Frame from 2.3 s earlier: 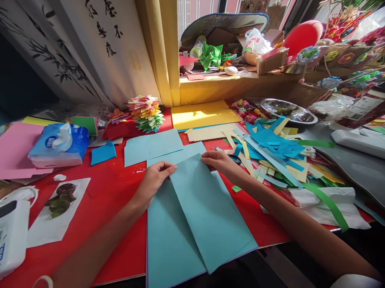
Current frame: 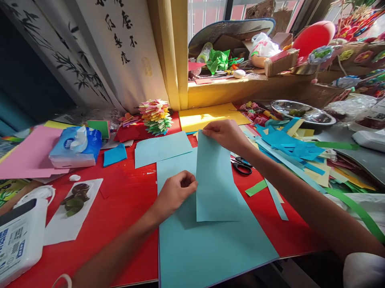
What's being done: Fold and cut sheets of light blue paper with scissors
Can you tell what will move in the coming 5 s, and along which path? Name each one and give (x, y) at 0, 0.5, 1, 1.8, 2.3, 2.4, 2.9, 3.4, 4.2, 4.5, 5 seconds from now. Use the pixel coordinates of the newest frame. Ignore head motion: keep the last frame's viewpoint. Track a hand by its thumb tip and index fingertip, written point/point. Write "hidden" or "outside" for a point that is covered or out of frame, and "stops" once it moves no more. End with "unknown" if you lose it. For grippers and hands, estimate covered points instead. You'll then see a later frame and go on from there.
folded light blue paper sheet: (215, 180) (221, 162) (190, 202) (185, 229) (191, 225) (191, 225) (190, 218) (193, 202) (203, 180) (204, 178) (219, 154)
left hand: (198, 182)/(195, 186) (203, 187)/(200, 191) (178, 161)/(177, 159) (182, 167)/(183, 169) (186, 173)/(187, 174) (186, 173)/(187, 175) (185, 171)/(185, 174) (187, 171)/(185, 173) (188, 173)/(186, 175) (187, 173)/(186, 175) (184, 171)/(184, 173)
right hand: (206, 131)/(204, 137) (220, 117)/(218, 120) (195, 150)/(193, 152) (185, 165)/(183, 168) (198, 146)/(198, 151) (191, 157)/(193, 160) (188, 160)/(190, 164) (194, 151)/(193, 155) (207, 136)/(207, 140) (208, 135)/(208, 138) (233, 127)/(232, 130)

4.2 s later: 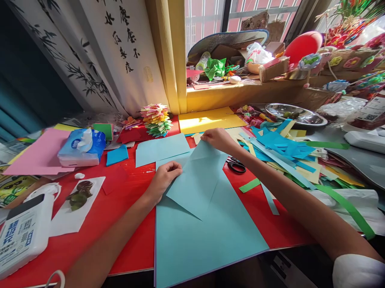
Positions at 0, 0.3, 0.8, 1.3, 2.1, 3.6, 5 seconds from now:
folded light blue paper sheet: (199, 178) (199, 176) (215, 155) (187, 210) (184, 216) (216, 164) (190, 200)
right hand: (203, 137)/(203, 141) (204, 136)/(205, 139) (229, 129)/(228, 132) (190, 158)/(192, 163) (188, 160)/(189, 165) (224, 131)/(222, 135) (195, 149)/(195, 153)

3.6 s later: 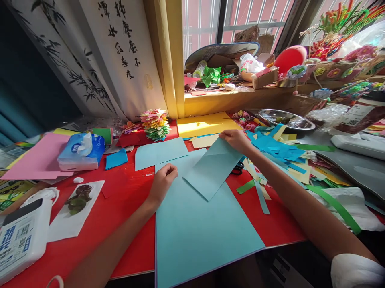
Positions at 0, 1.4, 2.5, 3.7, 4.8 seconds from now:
folded light blue paper sheet: (214, 166) (190, 202) (202, 190) (191, 200) (202, 188)
right hand: (220, 135)/(219, 139) (194, 152)/(194, 156) (204, 147)/(202, 151) (194, 150)/(195, 154) (204, 144)/(204, 148)

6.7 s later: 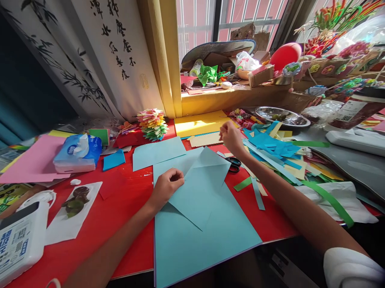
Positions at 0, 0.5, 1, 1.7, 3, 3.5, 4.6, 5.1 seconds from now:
folded light blue paper sheet: (199, 186) (200, 179) (219, 157) (174, 228) (196, 184) (203, 174) (205, 174) (217, 160)
left hand: (184, 179)/(183, 181) (182, 174)/(182, 176) (180, 172)/(178, 176) (182, 170)/(182, 172) (183, 174)/(183, 176) (183, 174)/(183, 176) (180, 174)/(179, 176) (181, 175)/(179, 179)
right hand: (223, 128)/(221, 131) (205, 140)/(205, 145) (228, 127)/(228, 130) (180, 167)/(182, 169) (203, 140)/(203, 146) (213, 133)/(212, 137) (211, 141)/(212, 145) (224, 134)/(225, 138)

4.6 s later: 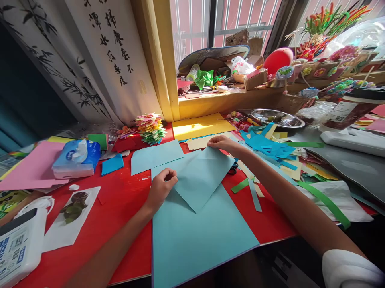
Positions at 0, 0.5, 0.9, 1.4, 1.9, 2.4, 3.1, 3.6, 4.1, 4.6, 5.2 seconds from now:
folded light blue paper sheet: (202, 176) (215, 162) (194, 213) (175, 226) (173, 229) (182, 220) (187, 200) (199, 178) (209, 150) (189, 195) (175, 228)
left hand: (177, 177)/(176, 179) (178, 178)/(177, 182) (180, 174)/(180, 175) (179, 173)/(179, 174) (179, 174)/(179, 175) (181, 178)/(181, 179) (179, 176)/(180, 177) (180, 177)/(180, 178) (178, 178)/(177, 180) (171, 168)/(172, 165) (179, 174)/(180, 174)
right hand: (208, 144)/(209, 148) (220, 137)/(222, 140) (186, 163)/(188, 167) (177, 170)/(179, 171) (176, 171)/(181, 173) (193, 149)/(193, 153) (190, 154)/(191, 158) (204, 139)/(205, 143) (229, 124)/(228, 128) (193, 150)/(196, 157) (179, 169)/(182, 175)

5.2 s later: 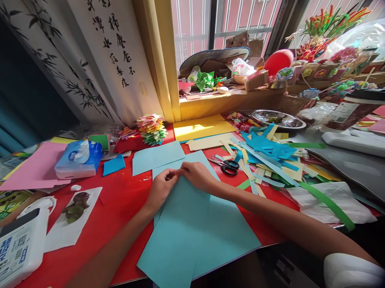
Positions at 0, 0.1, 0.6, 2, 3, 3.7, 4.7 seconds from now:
folded light blue paper sheet: (176, 229) (179, 226) (186, 203) (207, 172) (195, 205) (193, 205) hidden
folded light blue paper sheet: (158, 158) (158, 158) (158, 158) (158, 158) (161, 157) (168, 153) (192, 196)
left hand: (181, 174)/(181, 175) (181, 175)/(182, 176) (180, 175)/(180, 177) (184, 177)/(184, 181) (160, 169)/(153, 158) (163, 162)/(166, 165) (187, 182)/(187, 169)
right hand: (181, 169)/(183, 175) (180, 169)/(183, 175) (190, 152)/(193, 159) (214, 134)/(218, 141) (190, 162)/(190, 162) (188, 150)/(185, 144) (196, 182)/(212, 186)

